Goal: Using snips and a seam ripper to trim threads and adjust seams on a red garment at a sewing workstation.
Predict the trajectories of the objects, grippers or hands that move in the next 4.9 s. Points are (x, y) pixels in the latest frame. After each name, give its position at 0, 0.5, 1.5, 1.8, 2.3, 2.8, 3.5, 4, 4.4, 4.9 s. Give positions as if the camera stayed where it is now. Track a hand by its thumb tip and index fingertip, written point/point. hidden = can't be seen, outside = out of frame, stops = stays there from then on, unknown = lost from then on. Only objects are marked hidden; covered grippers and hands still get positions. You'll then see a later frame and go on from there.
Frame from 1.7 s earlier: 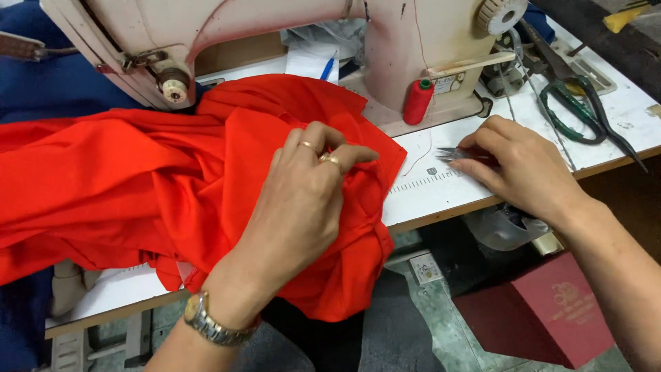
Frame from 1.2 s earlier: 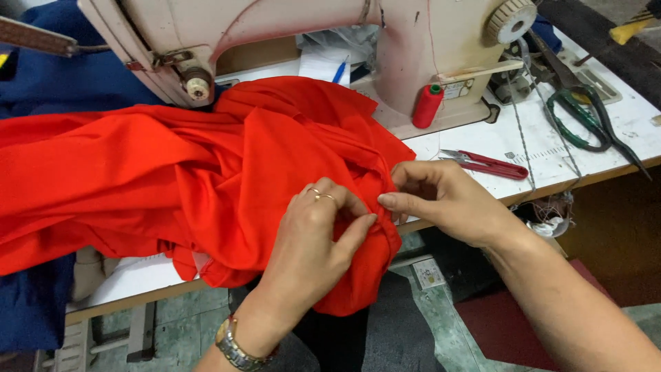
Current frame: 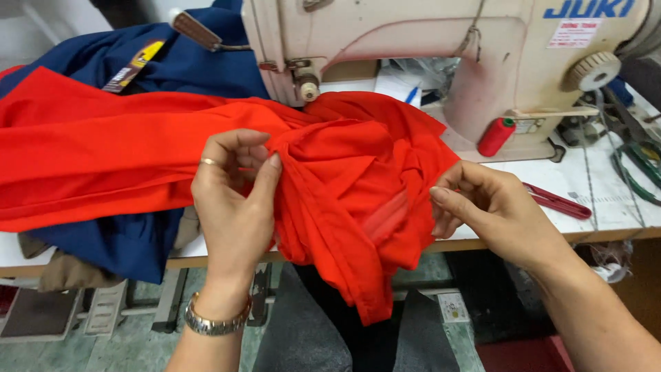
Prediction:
red garment: (289, 181) (263, 180) (273, 169) (255, 180) (232, 184) (258, 176) (288, 186) (254, 181) (236, 190) (189, 189)
left hand: (276, 156)/(265, 141) (257, 157)/(267, 133) (281, 190)/(307, 173) (173, 95)/(189, 119) (164, 86)/(187, 110) (175, 101)/(188, 118) (75, 71)/(119, 83) (163, 124)/(170, 120) (174, 133)/(183, 112) (166, 187)/(180, 181)
right hand: (433, 194)/(435, 206) (377, 274)/(382, 278) (387, 239)/(383, 219) (376, 274)/(374, 232) (336, 268)/(347, 257) (401, 223)/(412, 222) (439, 252)/(433, 248) (427, 145)/(421, 136) (306, 154)/(296, 115) (311, 197)/(304, 194)

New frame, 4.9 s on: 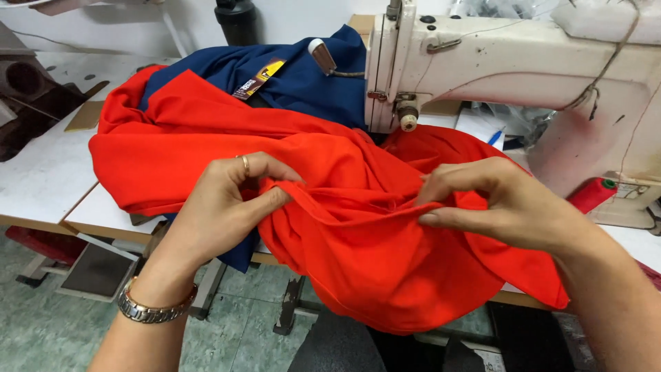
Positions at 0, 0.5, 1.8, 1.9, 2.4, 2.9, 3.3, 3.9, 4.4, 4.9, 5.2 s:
red garment: (320, 196) (319, 207) (345, 202) (345, 212) (341, 226) (328, 190) (352, 195) (348, 227) (359, 235) (371, 235) (368, 236)
left hand: (291, 190)/(302, 187) (287, 215)/(296, 201) (324, 221)/(320, 222) (315, 227)/(323, 215) (311, 234)/(316, 209) (360, 247)/(372, 214) (359, 244)/(368, 208) (301, 215)/(298, 174) (317, 220)/(313, 174) (321, 144)/(327, 125) (331, 147)/(333, 131)
right hand: (426, 224)/(415, 220) (462, 202)/(463, 220) (382, 319)/(366, 309) (397, 286)/(392, 289) (413, 227)/(400, 223) (319, 211)/(322, 147) (413, 132)/(405, 130) (548, 152)/(544, 149) (556, 164)/(551, 158) (520, 226)/(517, 178) (506, 269)/(480, 243)

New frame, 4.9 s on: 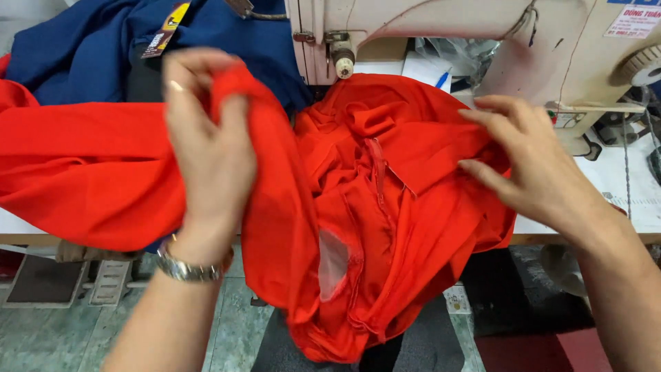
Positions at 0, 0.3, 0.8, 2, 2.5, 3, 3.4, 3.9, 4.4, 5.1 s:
red garment: (310, 196) (312, 198) (322, 195) (348, 175) (393, 163) (388, 162) (398, 162) (397, 161) (406, 160) (462, 154)
red thread snips: (560, 183) (560, 183) (560, 183) (560, 183) (560, 183) (631, 171) (649, 138) (617, 143) (614, 150) outside
left hand: (231, 96)/(230, 70) (254, 102)/(253, 82) (306, 146)/(294, 115) (439, 158)/(443, 117) (506, 137)/(503, 142) (502, 111)/(498, 122) (523, 116)/(514, 129) (526, 124)/(517, 134) (529, 128)/(520, 140) (577, 163)/(563, 161)
right hand: (464, 165)/(459, 115) (453, 210)/(427, 188) (428, 196)/(425, 148) (466, 113)/(457, 115) (578, 150)/(568, 141) (592, 201)/(563, 176) (546, 166)/(518, 164) (509, 164)/(539, 176) (511, 164)/(524, 170) (575, 180)/(581, 188)

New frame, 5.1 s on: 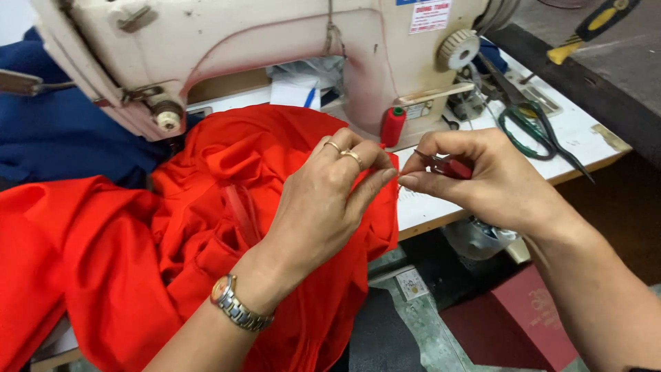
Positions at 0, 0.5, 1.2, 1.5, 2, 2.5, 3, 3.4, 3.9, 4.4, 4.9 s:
red garment: (201, 232) (262, 204) (262, 204) (262, 204) (262, 204) (190, 247) (142, 274) (124, 266) (53, 287) (65, 301) (65, 293)
red thread snips: (449, 166) (567, 205) (549, 196) (497, 164) (432, 170) (421, 195) stops
left hand: (390, 172)/(383, 171) (361, 181)/(358, 182) (334, 184)/(334, 184) (331, 176)/(330, 179) (328, 224)/(337, 192) (372, 265)/(343, 241) (146, 184)/(141, 226) outside outside (75, 186)/(87, 195) outside
right hand: (404, 183)/(411, 188) (539, 219)/(530, 216) (546, 208)/(532, 202) (484, 177)/(474, 163) (427, 178)/(427, 159) (393, 195)/(382, 194) (303, 165)/(295, 142) (298, 207)/(291, 193) (311, 139)/(308, 139) (204, 173)/(187, 156) (251, 196)/(245, 199)

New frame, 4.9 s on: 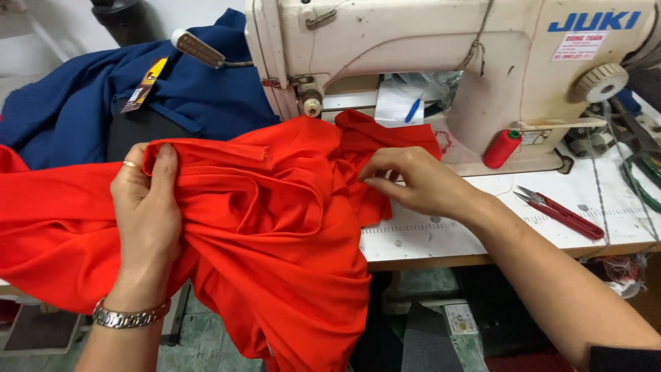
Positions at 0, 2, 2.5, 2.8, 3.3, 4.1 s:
red garment: (238, 222) (150, 175) (144, 165) (151, 160) (208, 141) (161, 135)
left hand: (166, 146)/(176, 163) (73, 73)/(70, 69) (183, 228)/(126, 130) (54, 231)/(105, 145) (28, 61)/outside (231, 153)/(223, 134)
right hand: (368, 182)/(360, 184) (397, 193)/(393, 193) (406, 185)/(393, 182) (398, 182)/(393, 181) (443, 151)/(439, 155) (429, 144)/(426, 148)

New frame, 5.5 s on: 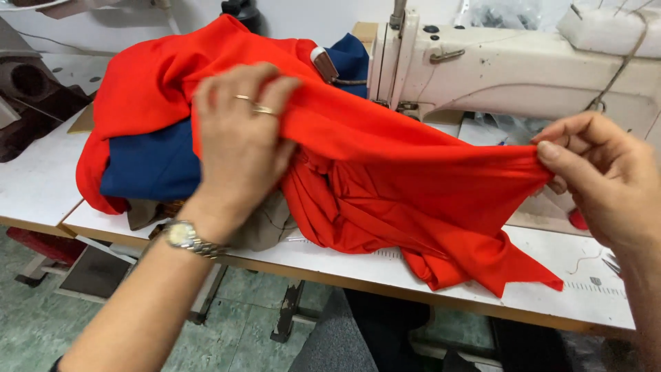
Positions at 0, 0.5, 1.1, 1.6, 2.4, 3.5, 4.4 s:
red garment: (320, 155) (305, 147) (336, 155) (311, 157) (320, 151) (313, 160) (291, 154)
navy blue garment: (150, 165) (150, 165) (173, 95) (127, 85) (89, 111) (206, 199) (206, 199)
left hand: (279, 135)/(289, 79) (208, 163)/(184, 63) (217, 30)/(236, 24) (247, 104)/(281, 45) (212, 102)/(207, 23) (255, 42)/(250, 21) (256, 73)/(261, 64)
right hand: (540, 151)/(540, 142) (584, 137)/(583, 138) (552, 189)/(557, 209) (356, 177)/(367, 148) (520, 58)/(526, 81) (492, 161)/(492, 151) (323, 152)/(333, 142)

